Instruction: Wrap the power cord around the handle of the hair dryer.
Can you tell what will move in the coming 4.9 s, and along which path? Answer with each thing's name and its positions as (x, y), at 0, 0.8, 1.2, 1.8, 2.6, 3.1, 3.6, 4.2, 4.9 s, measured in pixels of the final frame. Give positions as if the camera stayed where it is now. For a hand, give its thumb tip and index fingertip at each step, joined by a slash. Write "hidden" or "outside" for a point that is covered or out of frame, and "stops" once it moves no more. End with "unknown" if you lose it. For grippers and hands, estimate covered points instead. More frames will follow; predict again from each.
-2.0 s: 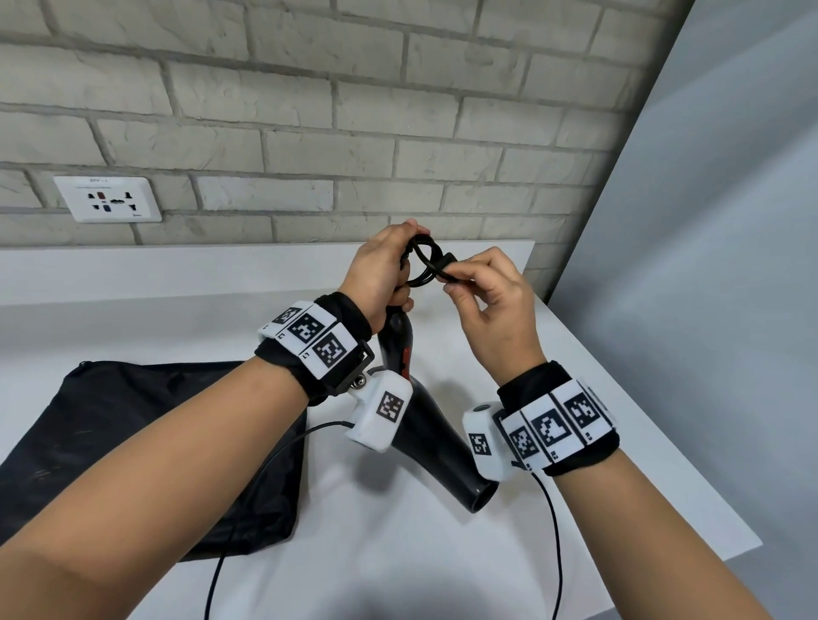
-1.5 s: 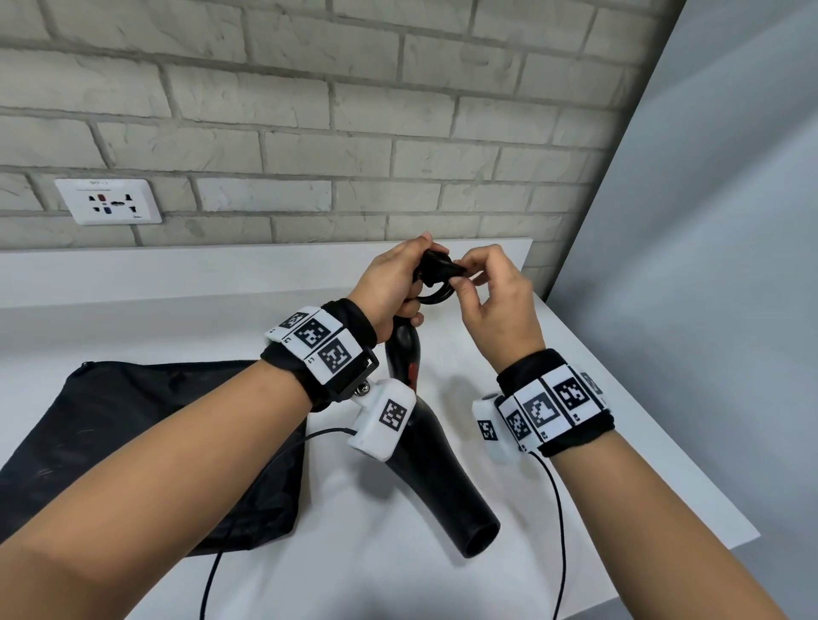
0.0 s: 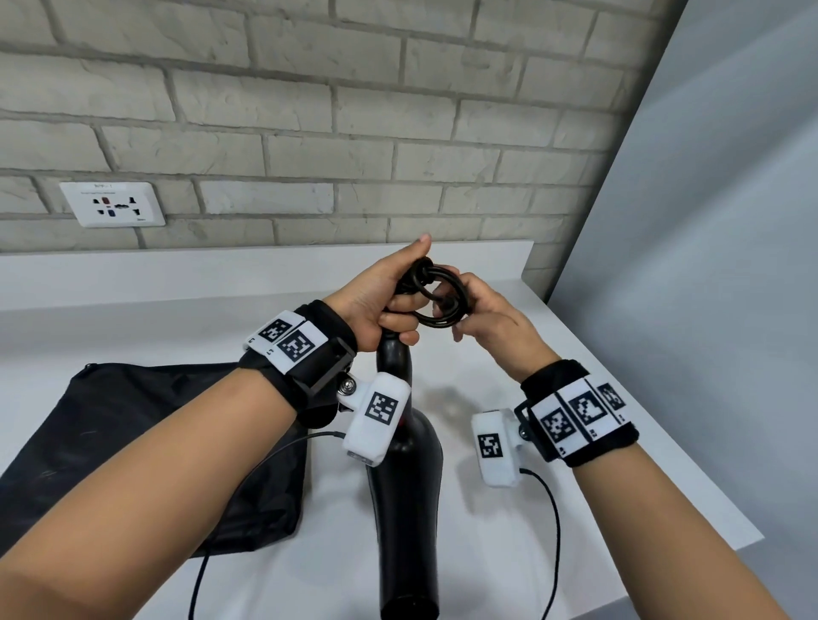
black hair dryer: (409, 460) (409, 466) (400, 472) (419, 446) (437, 418) (438, 414) (415, 432) (429, 435) (427, 433)
left hand: (432, 234)/(449, 280) (458, 251)/(444, 292) (453, 282)/(446, 304) (443, 242)/(453, 247) (433, 206)/(431, 233) (420, 197)/(422, 232) (431, 199)/(430, 235) (456, 230)/(455, 227) (457, 228)/(456, 227)
right hand: (459, 330)/(435, 295) (457, 304)/(444, 312) (485, 257)/(466, 255) (472, 257)/(457, 245) (473, 258)/(455, 231) (423, 286)/(451, 252) (440, 273)/(466, 238) (442, 275)/(466, 246) (451, 256)/(466, 236)

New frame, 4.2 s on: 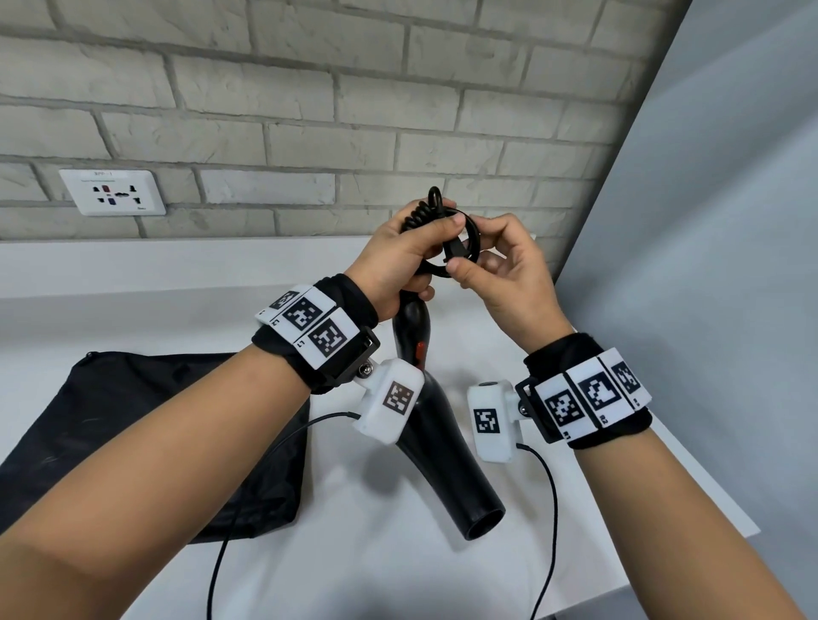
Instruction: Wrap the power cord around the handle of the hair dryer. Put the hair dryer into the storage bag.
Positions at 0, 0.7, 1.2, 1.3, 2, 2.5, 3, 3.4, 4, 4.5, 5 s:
black hair dryer: (428, 424) (427, 423) (435, 417) (435, 412) (433, 421) (429, 421) (425, 421) (436, 411) (430, 379) (491, 332) (509, 362)
left hand: (458, 220)/(457, 216) (459, 218)/(458, 217) (459, 217)/(457, 206) (463, 225)/(458, 196) (468, 241)/(464, 195) (464, 214)/(452, 226) (454, 239)/(451, 256) (438, 228)/(437, 243) (403, 216)/(410, 230) (385, 280)/(390, 293) (396, 361)/(396, 365)
right hand: (443, 265)/(468, 236) (452, 246)/(468, 226) (458, 244)/(466, 226) (460, 252)/(470, 228) (453, 260)/(467, 243) (457, 273)/(458, 237) (482, 282)/(468, 257) (492, 269)/(497, 242) (428, 420)/(438, 374) (518, 382)/(526, 325) (551, 399)/(547, 359)

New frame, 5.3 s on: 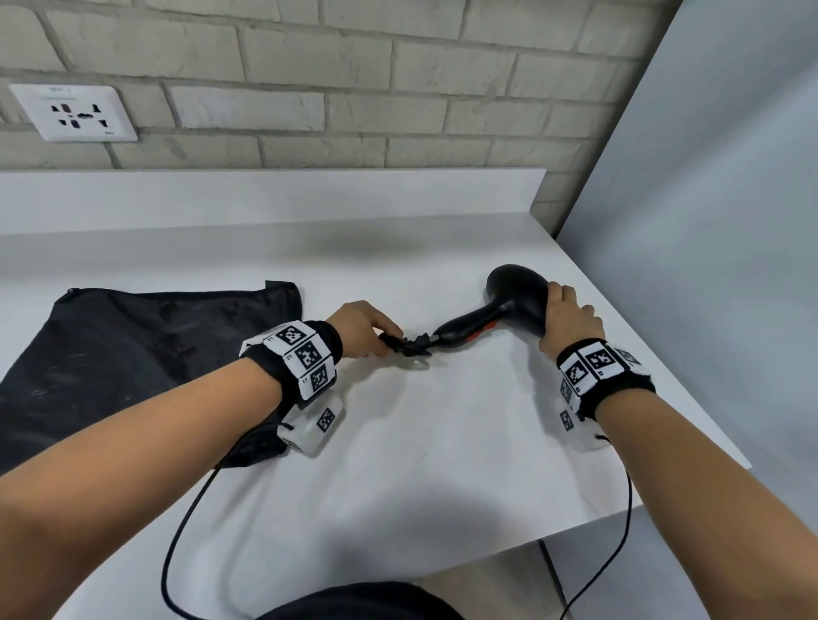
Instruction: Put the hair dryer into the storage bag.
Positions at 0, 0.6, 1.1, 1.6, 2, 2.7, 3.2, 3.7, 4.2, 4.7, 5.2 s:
black storage bag: (147, 368) (147, 368) (147, 368) (147, 368) (150, 381) (151, 413) (132, 434) (164, 364) (152, 315) (190, 375) (202, 319)
left hand: (388, 351)/(404, 344) (394, 379)/(404, 376) (395, 356)/(405, 348) (241, 358)/(247, 346) (132, 323)/(142, 300) (140, 298)/(158, 292) (123, 295)/(99, 304) (104, 284)/(78, 282) (143, 423)/(146, 308) (127, 371)/(153, 370) (111, 344)/(161, 320)
right hand: (557, 338)/(554, 294) (548, 348)/(554, 298) (544, 357)/(562, 305) (296, 338)/(298, 312) (264, 402)/(250, 347) (265, 381)/(258, 329) (230, 310)/(285, 338) (293, 305)/(287, 292) (279, 296)/(287, 273) (283, 301)/(277, 291) (316, 316)/(312, 265)

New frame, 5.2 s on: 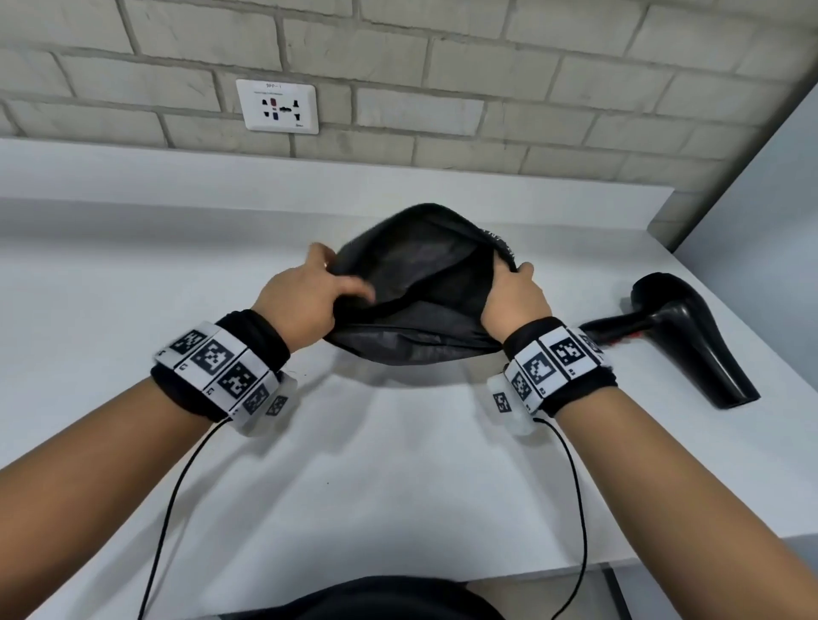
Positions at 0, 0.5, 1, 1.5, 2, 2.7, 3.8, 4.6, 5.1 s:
black hair dryer: (674, 320) (674, 320) (674, 320) (674, 320) (674, 320) (675, 321) (679, 316) (624, 295) (617, 291)
black storage bag: (415, 288) (400, 310) (398, 319) (403, 314) (405, 317) (403, 321) (400, 328) stops
left hand: (330, 302)/(364, 287) (303, 294)/(318, 275) (333, 349)/(325, 287) (349, 335)/(335, 281) (349, 339)/(337, 280) (350, 337)/(340, 278) (339, 340)/(338, 280) (344, 343)/(339, 284) (347, 341)/(342, 284)
right hand: (498, 299)/(492, 252) (485, 302)/(468, 273) (484, 326)/(459, 302) (569, 345)/(573, 308) (547, 361)/(574, 343) (541, 353)/(597, 335) (599, 362)/(599, 357) (579, 379)/(622, 345) (574, 383)/(615, 374)

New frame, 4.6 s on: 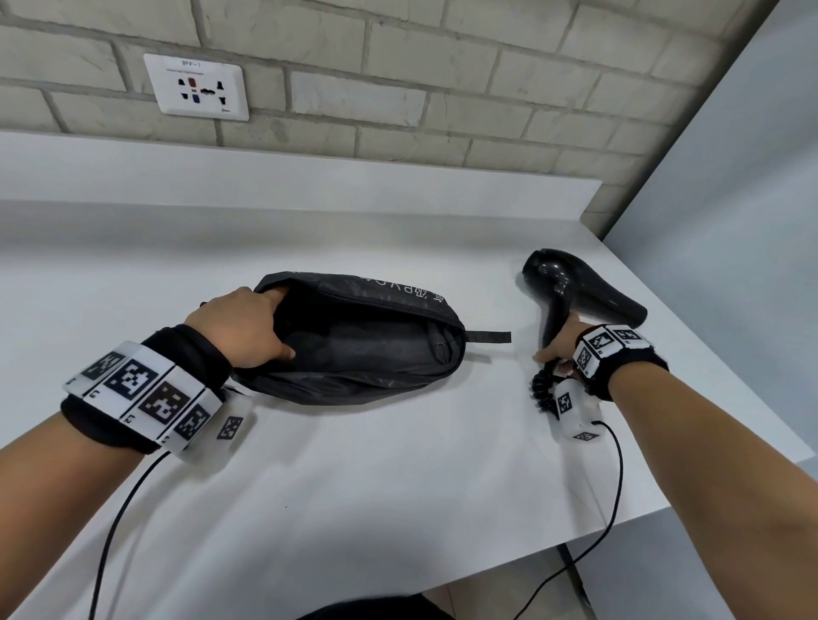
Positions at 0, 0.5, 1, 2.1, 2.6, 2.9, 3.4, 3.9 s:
black hair dryer: (565, 284) (561, 282) (560, 285) (537, 283) (540, 243) (533, 114) (398, 189) (404, 240)
black storage bag: (355, 339) (355, 339) (360, 344) (360, 346) (366, 332) (377, 328) (384, 340) (372, 340)
left hand: (294, 353)/(283, 288) (298, 350)/(287, 288) (307, 356)/(297, 294) (305, 352)/(296, 293) (289, 335)/(310, 276) (303, 332)/(332, 284) (328, 345)/(369, 298) (299, 326)/(322, 296)
right hand: (529, 367)/(565, 332) (526, 373)/(562, 362) (554, 396)/(587, 364) (548, 358)/(574, 344) (567, 315)/(566, 309) (531, 256)/(536, 234) (440, 337)/(417, 299) (471, 370)/(441, 337)

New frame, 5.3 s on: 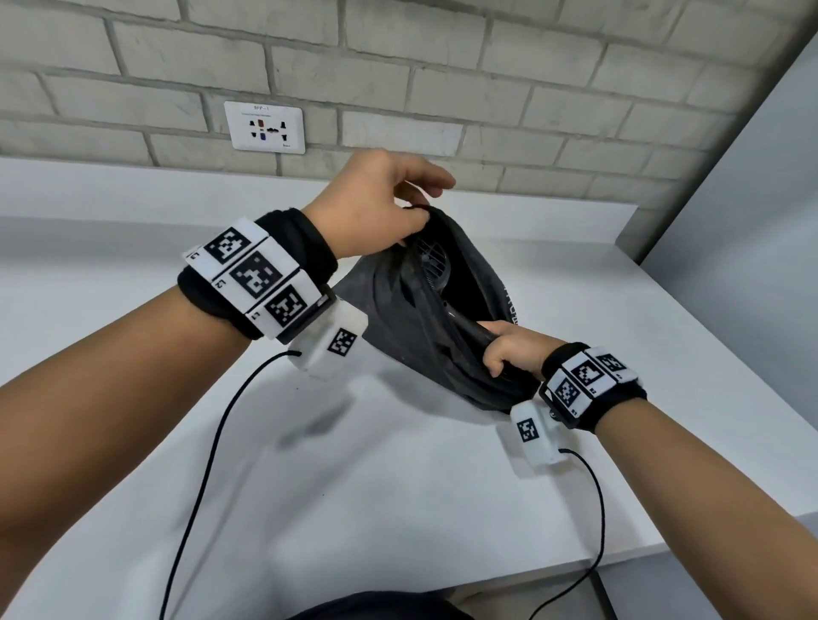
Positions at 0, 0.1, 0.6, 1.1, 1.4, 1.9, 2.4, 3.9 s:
black hair dryer: (437, 275) (442, 282) (466, 321) hidden hidden hidden hidden hidden
black storage bag: (422, 317) (425, 318) (434, 311) (428, 298) (447, 274) (449, 291) (452, 293) (430, 317)
left hand: (417, 214)/(451, 179) (435, 258)/(448, 194) (429, 277)/(432, 235) (420, 257)/(419, 217) (411, 242)/(404, 211) (358, 184)/(363, 187) (374, 198)/(380, 191) (431, 230)/(417, 221)
right hand: (495, 375)/(472, 358) (499, 374)/(473, 359) (478, 363)/(461, 348) (516, 331)/(518, 329) (575, 276)/(571, 259) (592, 236)/(582, 239) (600, 236)/(603, 229) (436, 185)/(445, 190)

